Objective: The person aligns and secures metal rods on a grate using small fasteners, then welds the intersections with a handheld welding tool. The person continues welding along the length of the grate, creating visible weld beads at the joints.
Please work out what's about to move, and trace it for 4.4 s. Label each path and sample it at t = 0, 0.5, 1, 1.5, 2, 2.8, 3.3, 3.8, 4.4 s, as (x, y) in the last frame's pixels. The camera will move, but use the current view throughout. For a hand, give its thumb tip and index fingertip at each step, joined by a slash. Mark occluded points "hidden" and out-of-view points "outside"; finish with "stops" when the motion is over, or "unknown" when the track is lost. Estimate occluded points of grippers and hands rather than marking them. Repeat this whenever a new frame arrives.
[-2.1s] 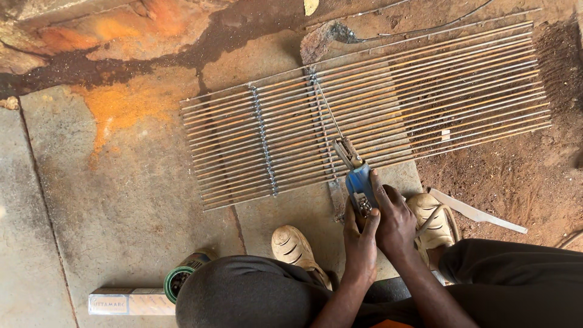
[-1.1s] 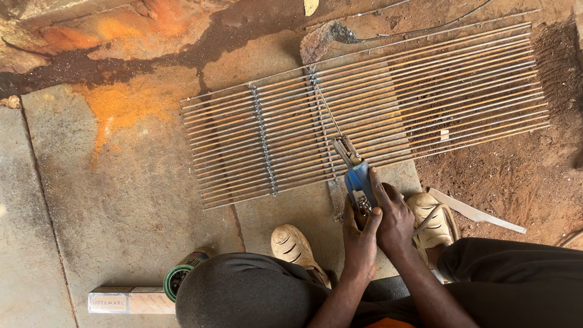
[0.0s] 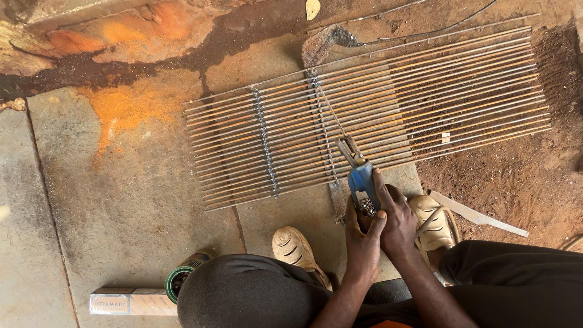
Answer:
blue welding electrode holder with rod: (361, 176) (363, 175) (371, 172) (363, 173) (363, 173) (385, 169) (376, 168) (406, 157) (370, 172)
right hand: (372, 207)/(378, 173) (369, 205)/(379, 173) (361, 206)/(392, 170) (358, 210)/(382, 171) (363, 210)/(382, 171) (367, 200)/(402, 169) (373, 201)/(397, 164) (392, 194)/(421, 167) (364, 209)/(389, 170)

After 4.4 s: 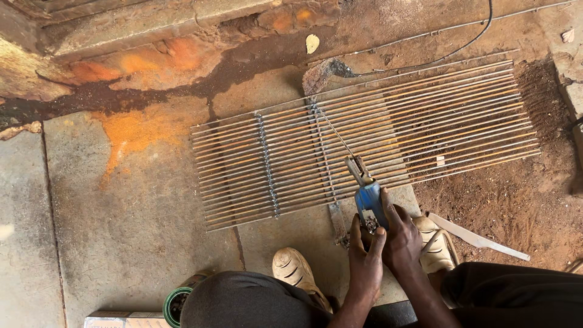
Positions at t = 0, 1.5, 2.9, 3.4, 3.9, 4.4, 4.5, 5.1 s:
right hand: (363, 231)/(386, 192) (362, 231)/(381, 193) (360, 231)/(380, 191) (360, 229)/(379, 189) (371, 222)/(387, 192) (371, 230)/(385, 197) (369, 232)/(384, 197) (362, 234)/(383, 194)

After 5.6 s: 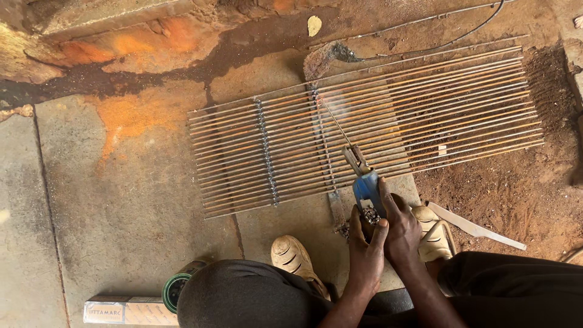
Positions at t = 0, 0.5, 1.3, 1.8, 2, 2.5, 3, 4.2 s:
right hand: (376, 212)/(383, 183) (364, 222)/(383, 181) (364, 223)/(382, 182) (365, 223)/(380, 180) (374, 219)/(386, 181) (372, 222)/(387, 187) (366, 224)/(386, 185) (371, 220)/(382, 184)

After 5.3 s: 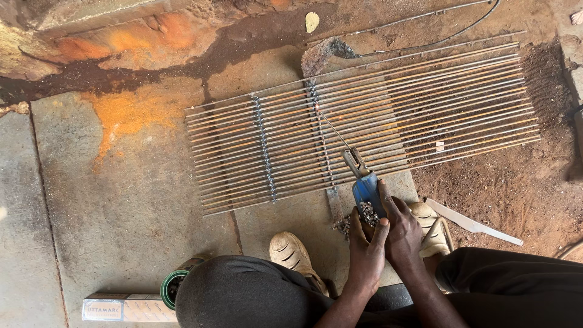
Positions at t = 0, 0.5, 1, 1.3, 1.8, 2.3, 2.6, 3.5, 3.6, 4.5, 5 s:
right hand: (374, 217)/(384, 182) (381, 217)/(383, 182) (363, 224)/(384, 181) (363, 224)/(382, 180) (368, 221)/(380, 182) (388, 211)/(387, 186) (391, 215)/(388, 191) (382, 222)/(387, 188) (380, 222)/(386, 187) (370, 226)/(385, 185) (371, 220)/(383, 184)

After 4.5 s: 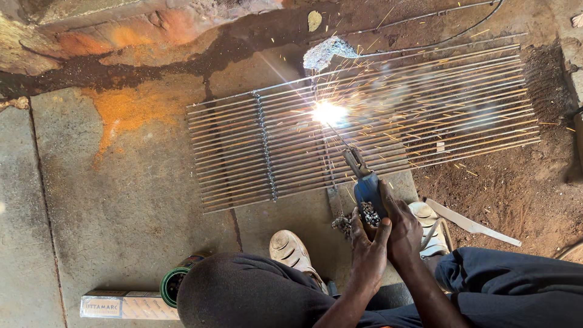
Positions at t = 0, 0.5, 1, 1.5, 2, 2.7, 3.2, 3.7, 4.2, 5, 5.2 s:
left hand: (388, 219)/(357, 209) (386, 220)/(360, 207) (395, 223)/(364, 208) (395, 225)/(364, 213) (396, 225)/(364, 212) (395, 226)/(362, 215) (395, 224)/(360, 213) (396, 225)/(368, 210) (400, 229)/(367, 216) stops
right hand: (370, 224)/(385, 183) (371, 218)/(384, 182) (394, 214)/(391, 190) (383, 221)/(390, 189) (378, 222)/(390, 188) (373, 225)/(390, 186) (375, 226)/(389, 185) (389, 216)/(391, 187) (395, 221)/(395, 190) (387, 221)/(392, 190) (385, 221)/(392, 190)

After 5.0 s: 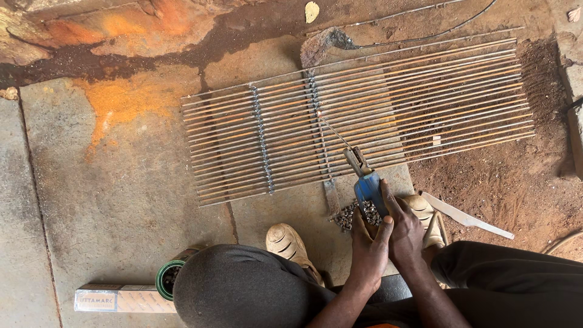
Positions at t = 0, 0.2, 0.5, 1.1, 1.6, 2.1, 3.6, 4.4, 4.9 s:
blue welding electrode holder with rod: (368, 184) (368, 184) (367, 183) (368, 183) (368, 181) (369, 182) (369, 184) (405, 183) (392, 180)
left hand: (390, 220)/(358, 210) (391, 219)/(360, 209) (392, 218)/(361, 205) (392, 216)/(357, 207) (392, 216)/(361, 206) (393, 217)/(361, 204) (395, 219)/(363, 208) (402, 221)/(370, 206) (397, 217)/(362, 206)
right hand: (381, 214)/(386, 183) (378, 214)/(386, 183) (375, 217)/(386, 182) (370, 219)/(387, 180) (370, 218)/(387, 180) (384, 211)/(387, 182) (384, 212)/(387, 182) (395, 205)/(416, 183) (387, 210)/(409, 181)

